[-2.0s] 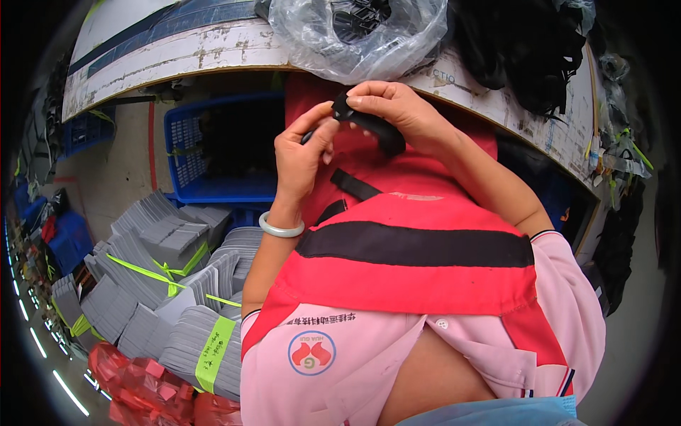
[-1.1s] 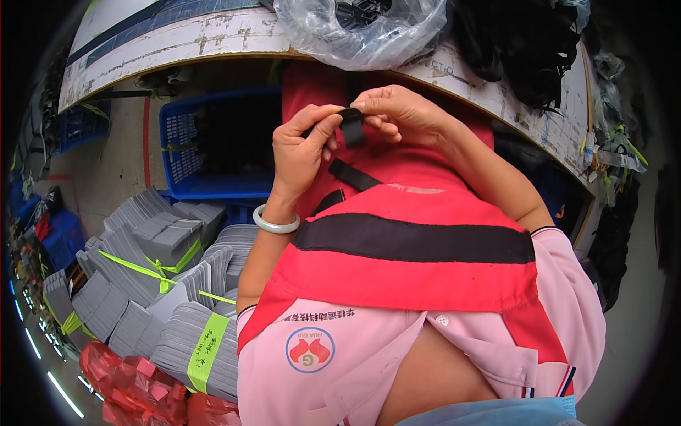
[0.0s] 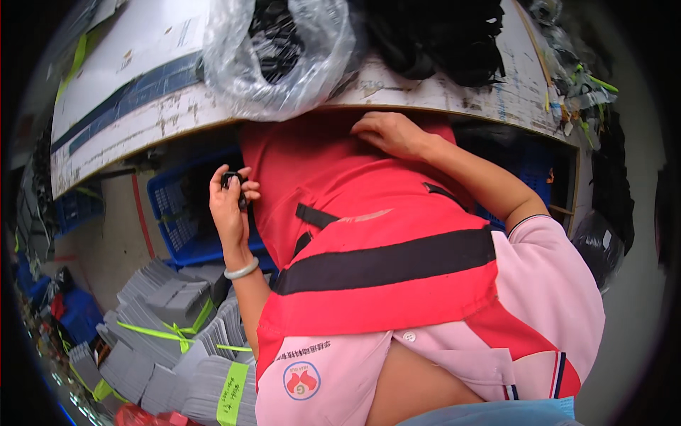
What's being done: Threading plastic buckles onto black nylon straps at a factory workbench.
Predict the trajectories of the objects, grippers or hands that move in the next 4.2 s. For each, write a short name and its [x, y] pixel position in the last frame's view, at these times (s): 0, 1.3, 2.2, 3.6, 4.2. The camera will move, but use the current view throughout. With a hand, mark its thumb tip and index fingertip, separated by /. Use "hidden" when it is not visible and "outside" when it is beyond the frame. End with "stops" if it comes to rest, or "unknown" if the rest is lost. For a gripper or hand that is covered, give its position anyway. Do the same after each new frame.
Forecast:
black nylon strap: hidden [376, 140] [366, 154] hidden hidden
black plastic buckle: [230, 180] [293, 119] [298, 126] hidden hidden
black plastic buckle: [242, 200] [289, 143] [286, 159] hidden hidden
left hand: [235, 178]/[229, 166] [284, 117]/[295, 102] [290, 125]/[299, 117] [193, 207]/[177, 195] [310, 136]/[291, 116]
right hand: [365, 135]/[357, 128] [344, 89]/[339, 97] [312, 118]/[301, 117] [292, 119]/[293, 122] [312, 133]/[313, 136]

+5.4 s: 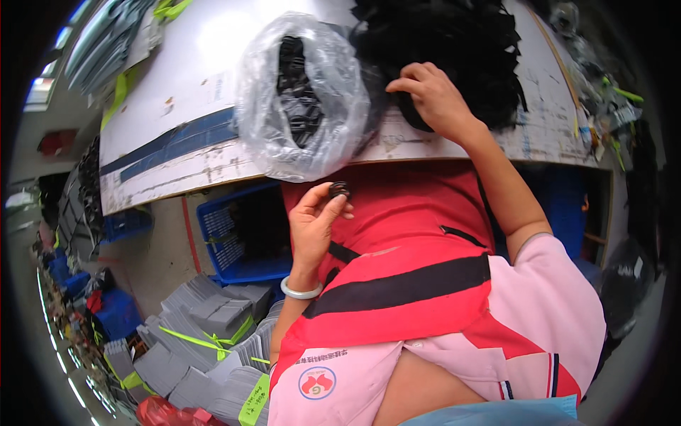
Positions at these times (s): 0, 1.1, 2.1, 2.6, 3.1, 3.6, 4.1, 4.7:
black nylon strap: hidden [412, 211] [383, 213] [386, 213] [371, 213] [380, 208] [379, 215] [261, 235]
black plastic buckle: [339, 192] [330, 170] [324, 177] [328, 186] [322, 187] [327, 182] [336, 194] hidden
left hand: [341, 198]/[341, 185] [327, 177]/[333, 171] [328, 188]/[323, 177] [316, 186]/[327, 176] [318, 184]/[321, 178] [324, 191]/[323, 180] [328, 201]/[326, 190] [222, 249]/[212, 238]
right hand: [418, 98]/[400, 89] [371, 181]/[371, 185] [329, 168]/[327, 163] [337, 185]/[330, 183] [337, 182]/[331, 181] [337, 180]/[334, 175] [343, 173]/[340, 180] [353, 167]/[354, 173]

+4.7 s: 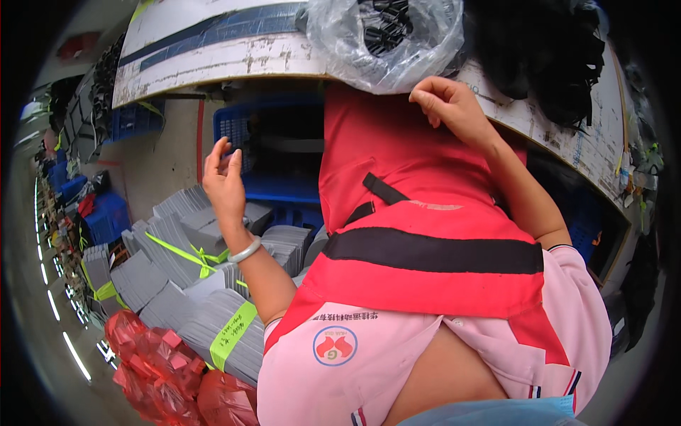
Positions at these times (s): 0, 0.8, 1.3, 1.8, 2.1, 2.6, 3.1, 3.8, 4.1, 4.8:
handful of black plastic buckles: hidden hidden [371, 14] [389, 36] [393, 55] [398, 141] [394, 155] [403, 138] [406, 135] [393, 109]
black plastic buckle: hidden hidden hidden hidden [413, 58] [431, 110] [420, 118] [416, 102] [424, 105] [423, 90]
left hand: [236, 152]/[227, 139] [415, 32]/[409, 7] outside [404, 12]/[397, 11] [393, 25]/[399, 25] [382, 103]/[416, 105] [386, 123]/[400, 126] [417, 111]/[420, 111] [425, 118]/[426, 114] [420, 108]/[418, 97]
right hand: [417, 95]/[414, 102] [427, 98]/[423, 97] [424, 99]/[421, 98] [431, 76]/[424, 77] [426, 63]/[428, 76] [448, 115]/[448, 125] [433, 124]/[432, 134] [470, 72]/[475, 70] [477, 41]/[482, 36] [443, 99]/[444, 105]

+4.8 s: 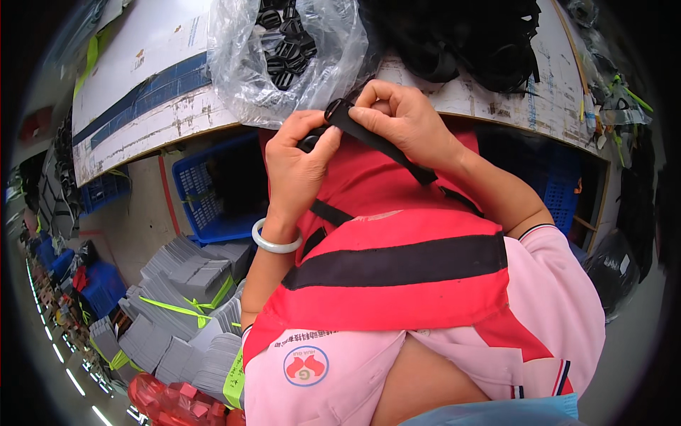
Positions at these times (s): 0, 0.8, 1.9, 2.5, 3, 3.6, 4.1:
black nylon strap: [387, 148] [377, 142] [348, 141] [335, 142] hidden hidden hidden
handful of black plastic buckles: [311, 141] [304, 150] [310, 155] [308, 179] [210, 238] [307, 177] [325, 175]
black plastic buckle: [336, 111] [335, 120] [336, 127] [343, 161] hidden hidden hidden
left hand: [337, 130]/[333, 119] [328, 138]/[327, 128] [329, 138]/[325, 130] [333, 169]/[331, 158] [194, 224]/[194, 219] [298, 148]/[306, 130] [319, 143]/[339, 139]
right hand: [356, 115]/[360, 119] [341, 114]/[338, 122] [345, 130]/[345, 120] [335, 117]/[339, 125] [322, 147]/[324, 152] [315, 153]/[321, 159] [350, 138]/[358, 140]

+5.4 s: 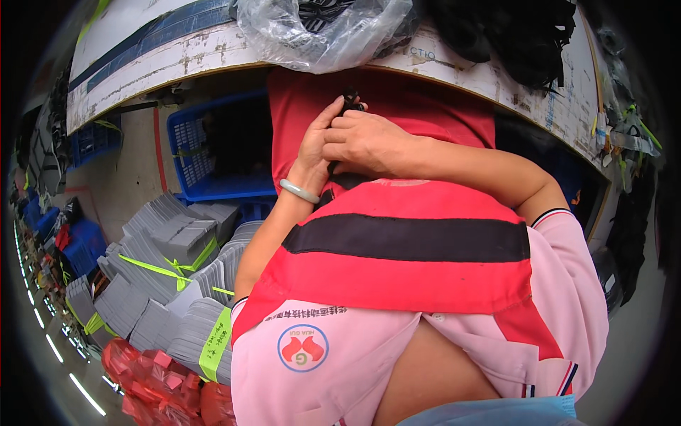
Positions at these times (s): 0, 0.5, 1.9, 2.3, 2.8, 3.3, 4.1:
black nylon strap: hidden hidden [427, 141] [413, 142] [420, 142] [366, 105] [261, 116]
handful of black plastic buckles: [334, 164] [344, 129] [339, 119] [333, 100] [325, 123] [339, 113] [237, 169]
black plastic buckle: [351, 102] hidden [338, 72] [344, 66] [339, 84] [345, 84] [251, 145]
left hand: [337, 103]/[353, 100] [342, 97]/[358, 97] [342, 87]/[349, 83] [346, 85]/[343, 71] [322, 84]/[338, 75] [338, 89]/[337, 76] [242, 149]/[244, 138]
right hand: [339, 169]/[335, 155] [356, 119]/[358, 102] [368, 76]/[361, 87] [366, 64]/[360, 78] [357, 83]/[350, 81] [360, 88]/[374, 95] [343, 63]/[340, 73]

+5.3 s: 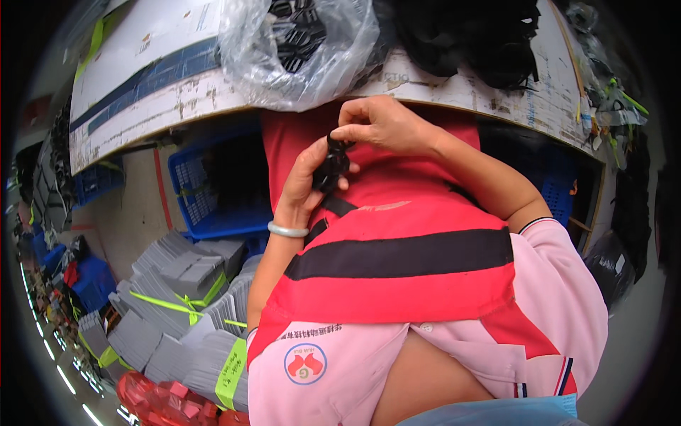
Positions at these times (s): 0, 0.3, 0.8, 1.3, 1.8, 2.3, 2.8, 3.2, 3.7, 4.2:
black nylon strap: hidden hidden hidden [388, 1] [397, 59] [378, 98] [358, 122] [352, 128] [349, 112] [324, 101]
handful of black plastic buckles: [331, 170] [332, 167] [329, 158] [314, 155] [317, 156] [334, 156] [328, 150] [313, 144] [319, 149] [315, 154]
black plastic buckle: [336, 144] [344, 135] [335, 124] [322, 120] [325, 110] [342, 117] [329, 115] [326, 114] [332, 133] [321, 129]
left hand: [320, 140]/[346, 144] [331, 135]/[346, 143] [322, 131]/[339, 132] [309, 127]/[324, 129] [323, 119]/[340, 111] [339, 128]/[344, 122] [332, 129]/[331, 115] [324, 126]/[322, 114] [324, 140]/[326, 125] [310, 124]/[316, 120]
right hand: [336, 138]/[348, 139] [357, 94]/[359, 90] outside outside [387, 94]/[393, 88] [384, 103]/[376, 108] [350, 113]/[347, 131] [351, 108]/[345, 124] [346, 108]/[332, 116] [340, 146]/[350, 148]

